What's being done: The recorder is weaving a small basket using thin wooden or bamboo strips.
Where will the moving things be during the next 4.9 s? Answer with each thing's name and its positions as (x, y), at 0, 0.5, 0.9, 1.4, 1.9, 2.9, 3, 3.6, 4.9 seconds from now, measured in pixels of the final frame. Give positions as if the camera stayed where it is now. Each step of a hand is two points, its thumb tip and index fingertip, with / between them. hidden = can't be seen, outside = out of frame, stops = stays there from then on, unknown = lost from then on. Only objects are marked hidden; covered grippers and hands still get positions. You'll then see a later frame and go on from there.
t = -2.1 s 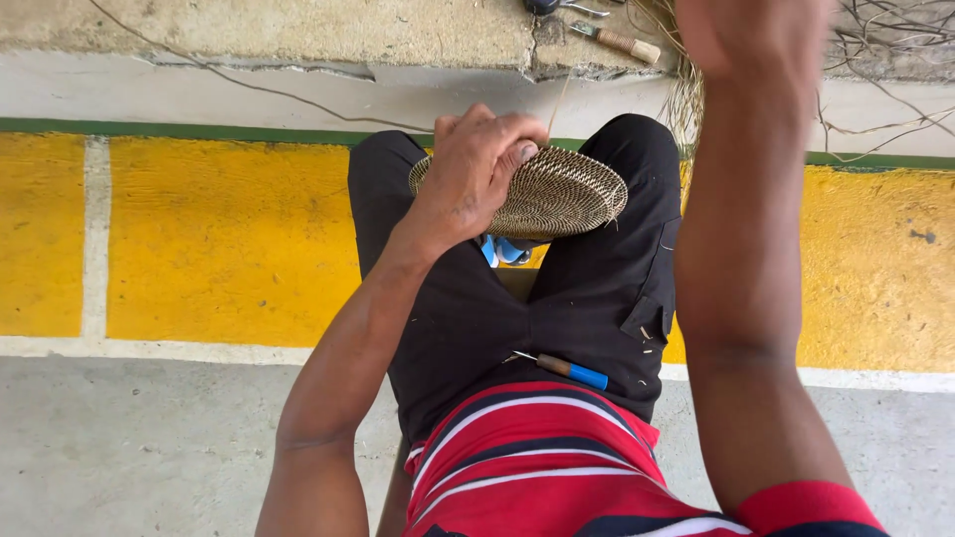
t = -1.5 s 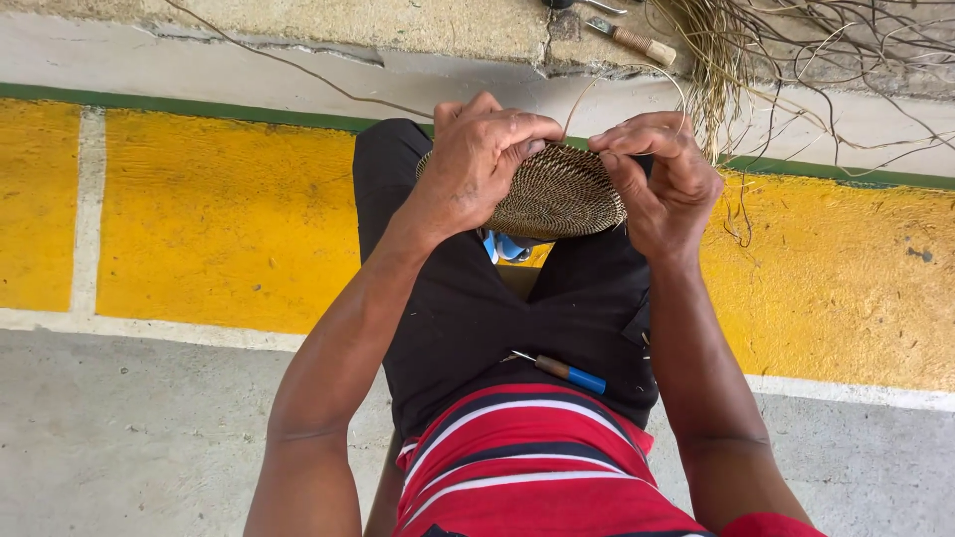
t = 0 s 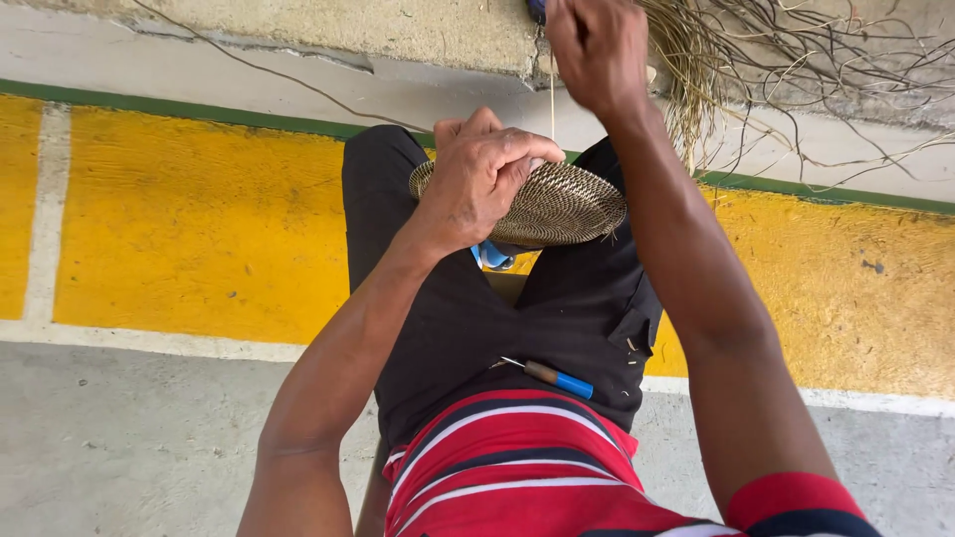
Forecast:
small oval woven basket: (519, 201) (510, 193) (511, 192) (512, 191) (512, 195) (526, 240) (515, 233) (518, 216) (513, 200)
thin pale weaving strip: (552, 90) (588, 94) (628, 100) (623, 98) (622, 223) (616, 359) (640, 343) (651, 277) (626, 175)
left hand: (539, 155)/(558, 152) (527, 147)/(545, 137) (528, 149)/(545, 134) (527, 154)/(550, 135) (529, 165)/(559, 141) (497, 242)/(502, 236) (498, 260)/(502, 248) (549, 203)/(550, 190) (539, 167)/(576, 149)

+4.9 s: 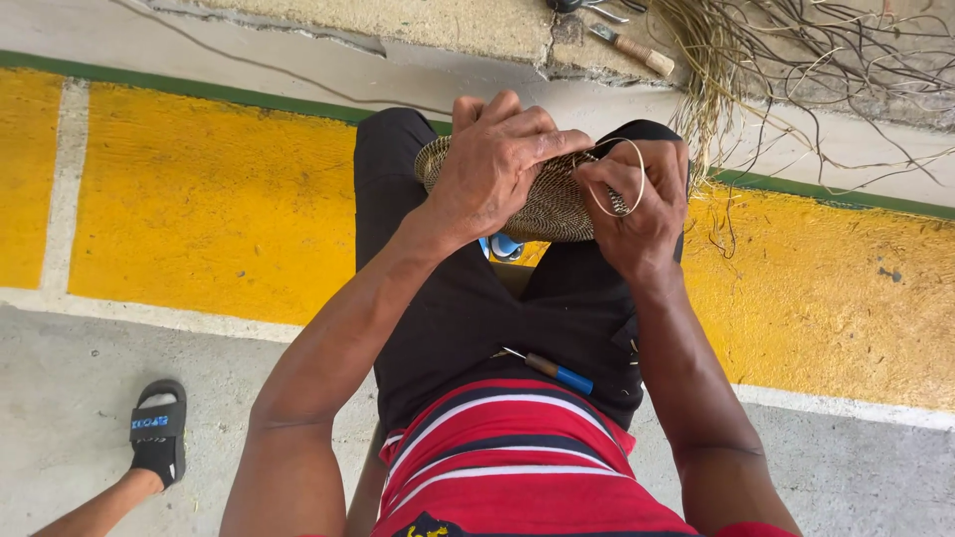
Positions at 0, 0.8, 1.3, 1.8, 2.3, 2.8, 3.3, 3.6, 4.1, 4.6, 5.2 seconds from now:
thin pale weaving strip: (642, 167) (593, 243) (588, 180) (583, 116) (572, 98) (638, 157) (634, 149) (633, 151) stops
left hand: (552, 155)/(592, 138) (554, 163)/(594, 151) (552, 168)/(589, 155) (551, 154)/(567, 143) (545, 155)/(559, 146) (554, 161)/(574, 150) stops
right hand: (574, 174)/(587, 171) (604, 147)/(597, 134) unknown

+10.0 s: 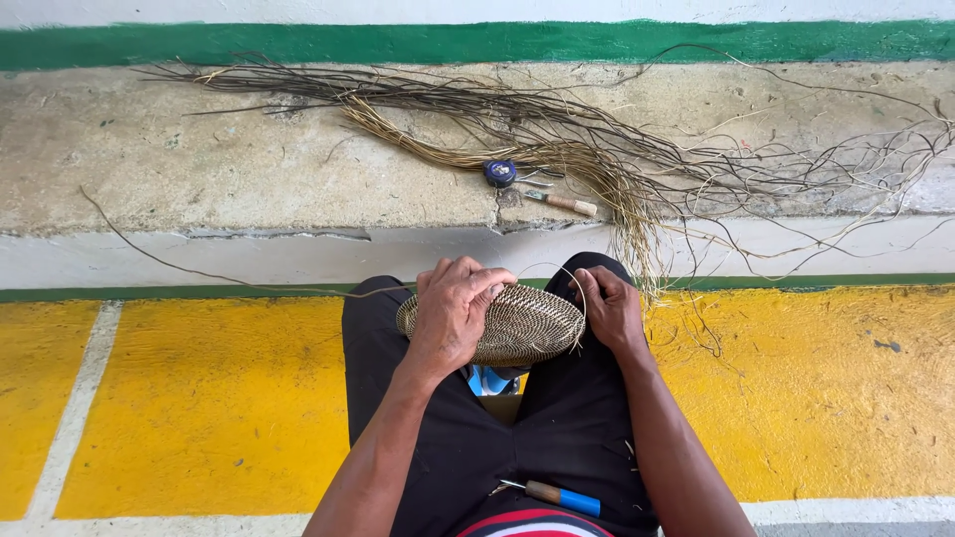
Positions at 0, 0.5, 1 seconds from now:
small oval woven basket: (491, 322) (493, 319) (484, 303)
thin pale weaving strip: (573, 277) (576, 278) (587, 264)
right hand: (579, 273)/(576, 286) (580, 271)/(577, 284) (604, 318)/(594, 318)

